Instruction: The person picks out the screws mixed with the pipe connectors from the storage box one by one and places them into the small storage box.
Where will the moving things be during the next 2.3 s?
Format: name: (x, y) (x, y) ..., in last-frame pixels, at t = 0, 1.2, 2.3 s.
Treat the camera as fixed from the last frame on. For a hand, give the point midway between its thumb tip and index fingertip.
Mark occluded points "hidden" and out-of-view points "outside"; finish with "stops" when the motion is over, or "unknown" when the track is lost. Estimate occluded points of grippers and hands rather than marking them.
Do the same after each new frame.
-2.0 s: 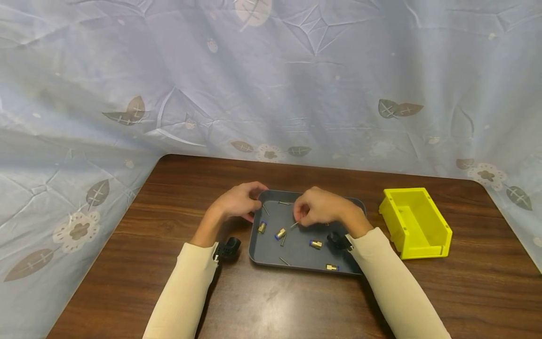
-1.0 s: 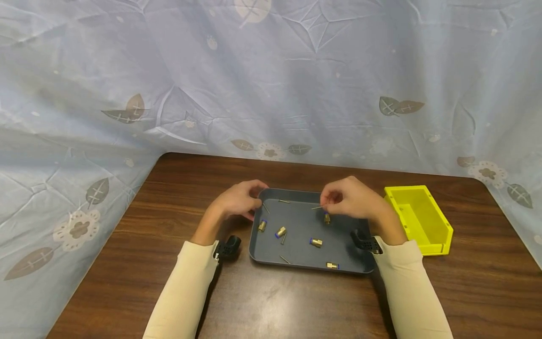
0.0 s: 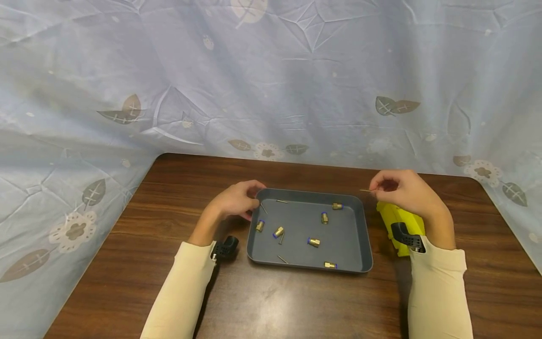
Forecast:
thin metal screw: (365, 190) (404, 195) hidden
right hand: (361, 192) (394, 194) (378, 185)

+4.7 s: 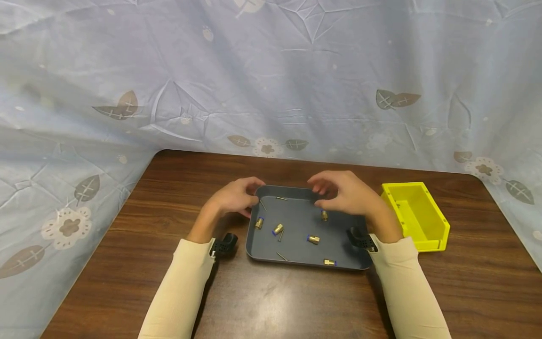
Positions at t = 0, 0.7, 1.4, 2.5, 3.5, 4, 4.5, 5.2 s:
thin metal screw: (281, 236) (281, 236) (281, 236) (287, 237) (305, 214) (323, 201) (344, 192) (375, 185)
right hand: (303, 193) (280, 216) (276, 230) (283, 231) (303, 211) (320, 200) (341, 192) (371, 187)

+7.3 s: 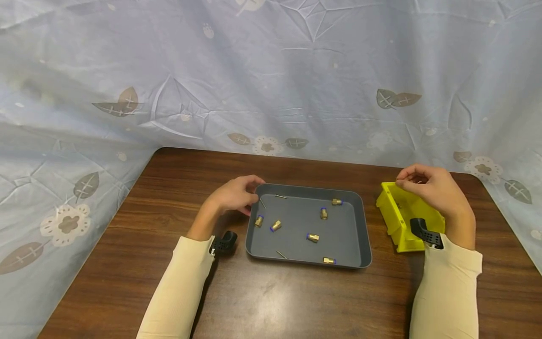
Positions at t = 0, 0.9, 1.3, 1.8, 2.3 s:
right hand: (385, 182) (351, 180) (336, 183) (319, 186) (297, 187)

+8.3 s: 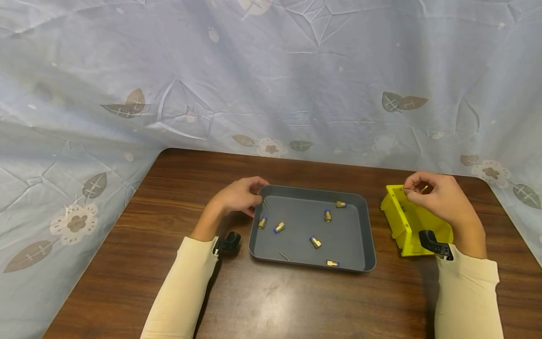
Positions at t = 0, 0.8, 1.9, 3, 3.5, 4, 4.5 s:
right hand: (393, 191) (395, 194) (379, 188) (336, 190) (317, 190) (300, 189) (283, 186)

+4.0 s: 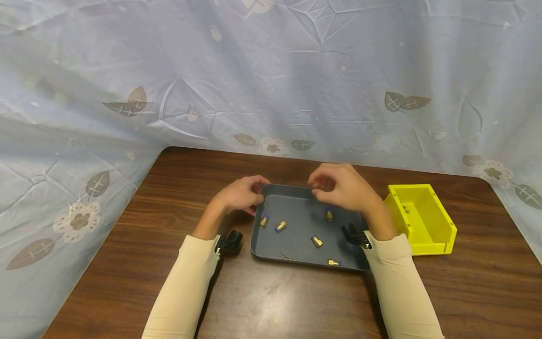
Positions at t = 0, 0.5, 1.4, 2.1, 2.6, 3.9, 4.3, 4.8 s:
thin metal screw: (268, 203) (268, 203) (268, 203) (268, 205) (269, 206) (278, 205) (293, 201) (320, 195)
right hand: (302, 188) (285, 186) (264, 199) (261, 206) (265, 207) (277, 206) (291, 202) (318, 197)

